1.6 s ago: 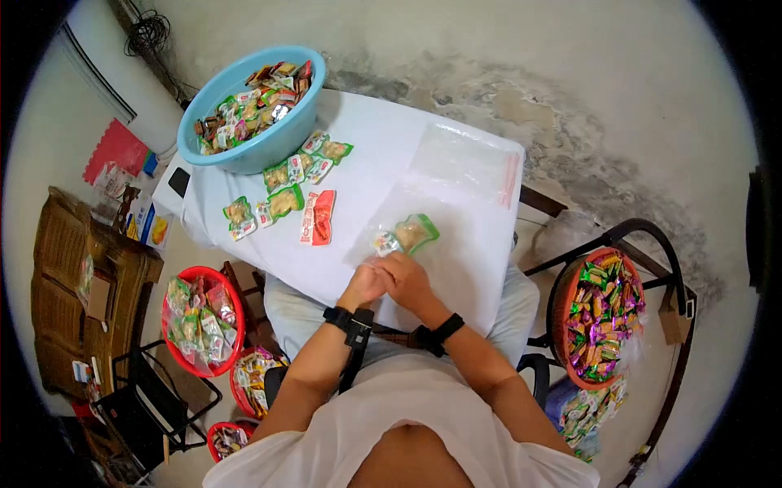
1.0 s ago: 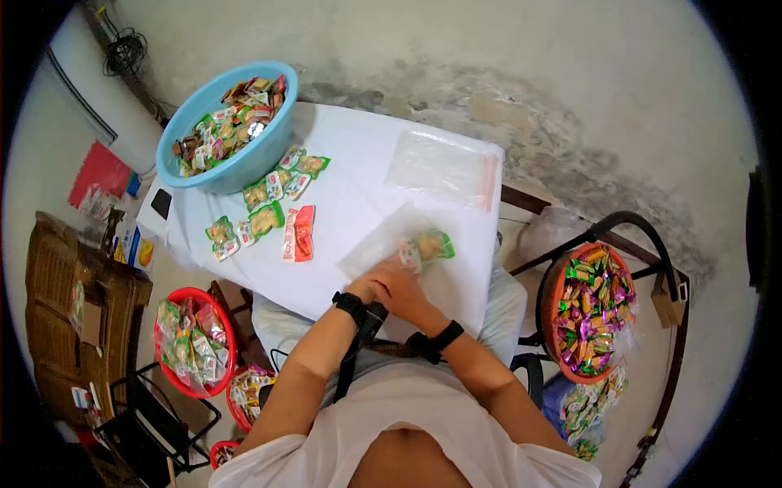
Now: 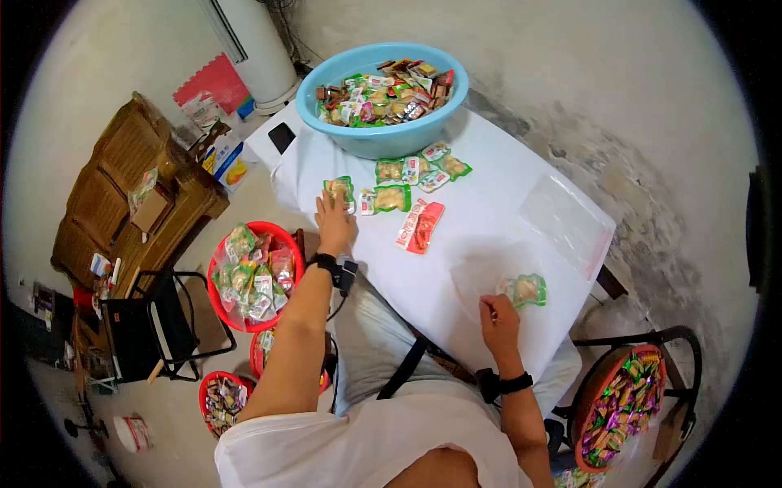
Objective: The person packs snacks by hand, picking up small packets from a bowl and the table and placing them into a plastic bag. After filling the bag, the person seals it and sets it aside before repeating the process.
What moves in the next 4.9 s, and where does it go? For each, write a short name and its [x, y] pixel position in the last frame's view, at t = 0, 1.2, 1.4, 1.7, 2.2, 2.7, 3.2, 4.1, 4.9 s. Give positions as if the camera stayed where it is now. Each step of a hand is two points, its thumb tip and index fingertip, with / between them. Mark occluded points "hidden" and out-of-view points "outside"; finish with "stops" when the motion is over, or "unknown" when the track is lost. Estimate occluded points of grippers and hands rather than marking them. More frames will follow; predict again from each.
clear plastic bag: [499, 279] [513, 282] [515, 282] [518, 284] [521, 280] [516, 275] [508, 276] [508, 281] [517, 283]
green snack packet: [523, 290] [534, 293] [534, 293] [535, 295] [541, 298] [535, 291] [529, 292] [532, 291] [538, 295]
green snack packet: [338, 193] [454, 298] [461, 300] [476, 284] [509, 269] [512, 263] [514, 263] [520, 266] [527, 269]
red and white snack packet: [419, 226] [419, 226] [419, 226] [419, 226] [419, 226] [419, 226] [419, 226] [425, 225] [457, 314]
left hand: [345, 214]/[338, 189] [442, 300]/[448, 289] [448, 299]/[455, 291] [463, 290]/[469, 286] [498, 280]/[502, 283] [507, 264]/[511, 260] [503, 280]/[497, 266] [427, 235]/[408, 224] [450, 308]/[454, 299]
right hand: [483, 303]/[483, 298] [496, 296]/[498, 291] [495, 297]/[497, 291] [490, 302]/[490, 297] [489, 307]/[490, 301] [495, 301]/[495, 294] [495, 301]/[495, 296] [491, 309]/[492, 305] [493, 308]/[493, 303]

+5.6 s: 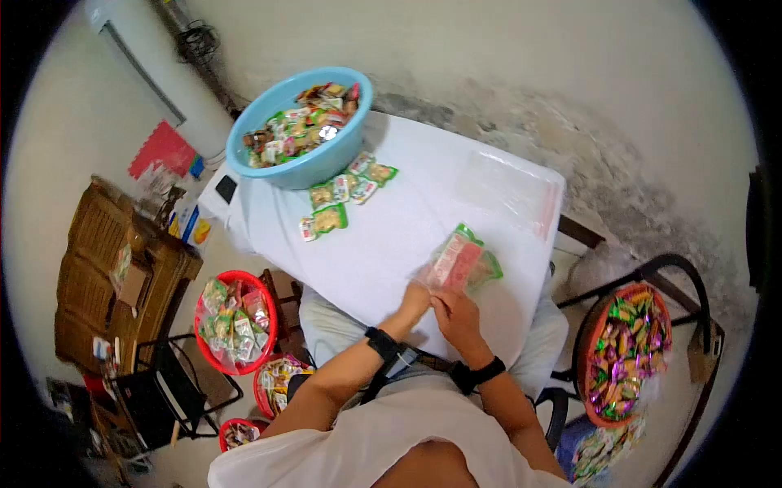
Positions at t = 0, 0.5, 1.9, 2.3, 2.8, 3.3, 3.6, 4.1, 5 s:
green snack packet: [461, 238] hidden [451, 227] [451, 224] [451, 225] [452, 226] [451, 223] [453, 225] [458, 223]
red and white snack packet: [455, 262] [460, 251] [454, 248] [456, 246] stops
green packet with pale yellow snack: hidden hidden hidden hidden hidden hidden [266, 160] [271, 149] [391, 233]
small brown and silver packet: hidden hidden hidden hidden hidden hidden [258, 136] [250, 127] [376, 225]
left hand: [438, 279]/[437, 265] [427, 252]/[440, 246] [274, 172]/[279, 168] [261, 143]/[264, 134] [267, 168]/[277, 155] [264, 152]/[267, 150] [255, 131]/[255, 131] [243, 128]/[248, 127] [367, 214]/[369, 213]
right hand: [435, 296]/[435, 291] [441, 289]/[440, 283] [448, 286]/[448, 283] [453, 281]/[453, 278] [456, 277]/[454, 276] [453, 274]/[452, 273] [452, 274]/[450, 271] [453, 283]/[452, 279] [443, 285]/[445, 281]

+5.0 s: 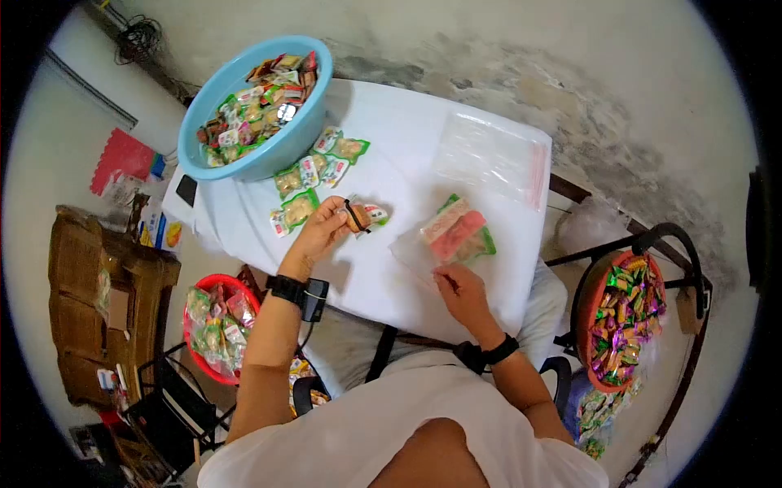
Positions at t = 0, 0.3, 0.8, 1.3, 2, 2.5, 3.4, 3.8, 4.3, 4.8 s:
clear plastic bag: [445, 238] [443, 240] [447, 244] [446, 245] [457, 244] [464, 245] [457, 239] [456, 237] [458, 235] [466, 240]
green packet with pale yellow snack: [371, 217] [350, 243] [350, 243] [355, 244] [402, 293] [466, 253] [470, 242] [471, 238] [476, 236] [486, 243]
small brown and silver packet: [356, 217] [318, 223] [322, 219] [322, 219] [322, 219] [322, 219] [322, 219] [322, 219] [328, 220] [417, 285]
left hand: [343, 206]/[346, 203] [304, 220]/[307, 216] [314, 231]/[306, 228] [350, 250]/[333, 239] [383, 292]/[389, 277] [438, 274]/[449, 249] [456, 253]/[459, 240] [418, 263]/[422, 254] [329, 225]/[328, 217] [414, 290]/[417, 277]

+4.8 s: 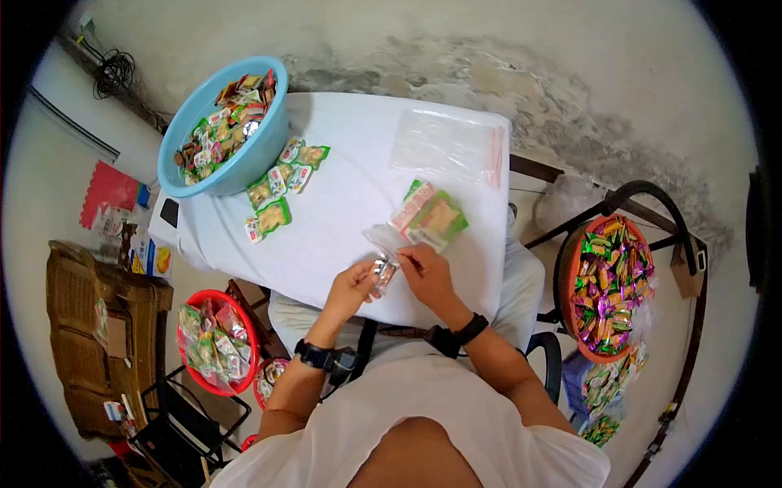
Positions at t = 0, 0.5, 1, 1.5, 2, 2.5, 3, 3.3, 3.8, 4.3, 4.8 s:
small brown and silver packet: [382, 273] [409, 233] [422, 220] [423, 222] [424, 218] [427, 217] [433, 217] hidden hidden hidden hidden
small brown and silver packet: hidden hidden hidden [243, 126] [277, 170] [323, 227] [406, 233] [409, 228] [413, 231] [411, 225] [409, 223]
left hand: [378, 276]/[381, 265] [418, 233]/[420, 221] [417, 246]/[415, 241] [236, 123]/[233, 118] [253, 130]/[247, 135] [318, 223]/[321, 217] [412, 236]/[413, 223] [413, 230]/[407, 213] [402, 256]/[403, 242] [236, 100]/[239, 105] [253, 107]/[254, 108]
right hand: [402, 257]/[402, 252] [408, 254]/[408, 248] [409, 255]/[408, 254] [417, 256]/[416, 253] [423, 244]/[422, 243] [414, 250]/[414, 246] [409, 260]/[409, 254] [408, 257]/[407, 250] [414, 258]/[413, 256] [417, 255]/[415, 254] [418, 250]/[417, 247]

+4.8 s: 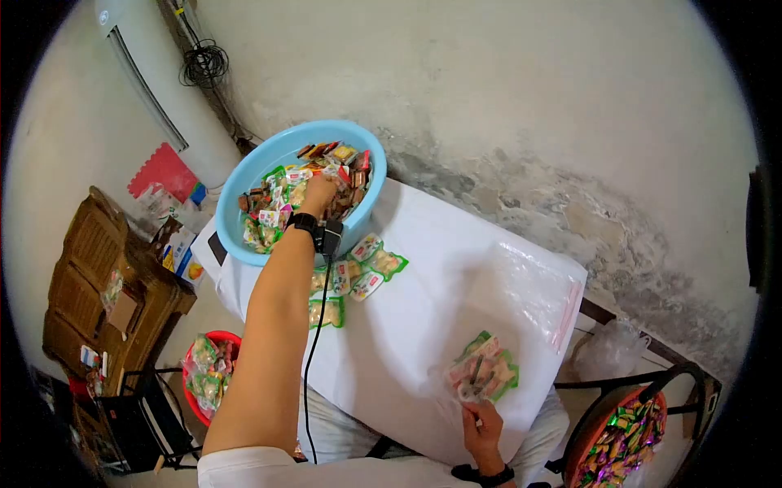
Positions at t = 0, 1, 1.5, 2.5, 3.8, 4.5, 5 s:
clear plastic bag: [477, 372] [477, 387] [479, 391] [484, 393] [483, 391] [484, 401] [464, 435]
red and white snack packet: [474, 356] hidden hidden hidden [490, 367] [469, 403] [452, 429]
green packet with pale yellow snack: [500, 375] [501, 390] [504, 393] [507, 397] [508, 390] hidden hidden
small red-topped packet: hidden [362, 328] [379, 370] [437, 415] [495, 396] [491, 420] [487, 439]
left hand: [339, 182]/[339, 182] [354, 334]/[347, 320] [374, 374]/[366, 364] [422, 420]/[431, 420] [430, 423]/[441, 414] [431, 396]/[437, 390] [436, 395]/[429, 396]
right hand: [466, 408]/[465, 405] [458, 411]/[459, 408] [460, 412]/[461, 408] [459, 416]/[460, 411] [458, 428]/[464, 421] [501, 422]/[508, 419] [523, 414]/[520, 411]

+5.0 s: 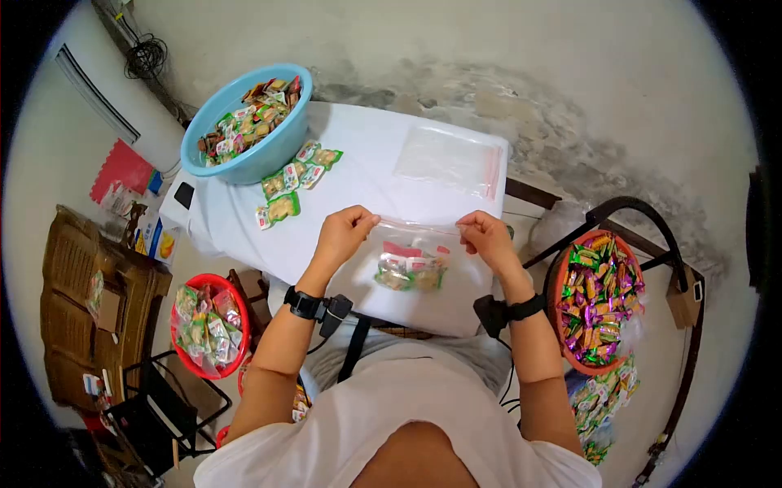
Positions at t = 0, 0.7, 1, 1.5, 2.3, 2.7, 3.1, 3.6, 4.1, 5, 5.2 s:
clear plastic bag: [414, 256] [415, 259] [399, 263] [397, 269] [400, 268] [401, 268] [404, 268] [407, 270] [419, 270] [333, 282] [314, 284]
left hand: [375, 215]/[371, 222] [383, 232]/[387, 229] [381, 241]/[385, 237] [381, 248]/[385, 242] [382, 244]/[387, 241] [383, 241]/[388, 236] [390, 241]/[394, 240] [408, 247]/[406, 243] [419, 246]/[416, 242] [401, 273]/[387, 258] [297, 257]/[297, 258]
right hand: [461, 226]/[458, 224] [463, 228]/[464, 231] [406, 247]/[412, 240] [391, 249]/[397, 245] [399, 245]/[407, 242] [404, 242]/[405, 226] [411, 243]/[409, 227] [418, 243]/[414, 228] [437, 242]/[438, 242] [454, 238]/[456, 240] [437, 242]/[438, 242]

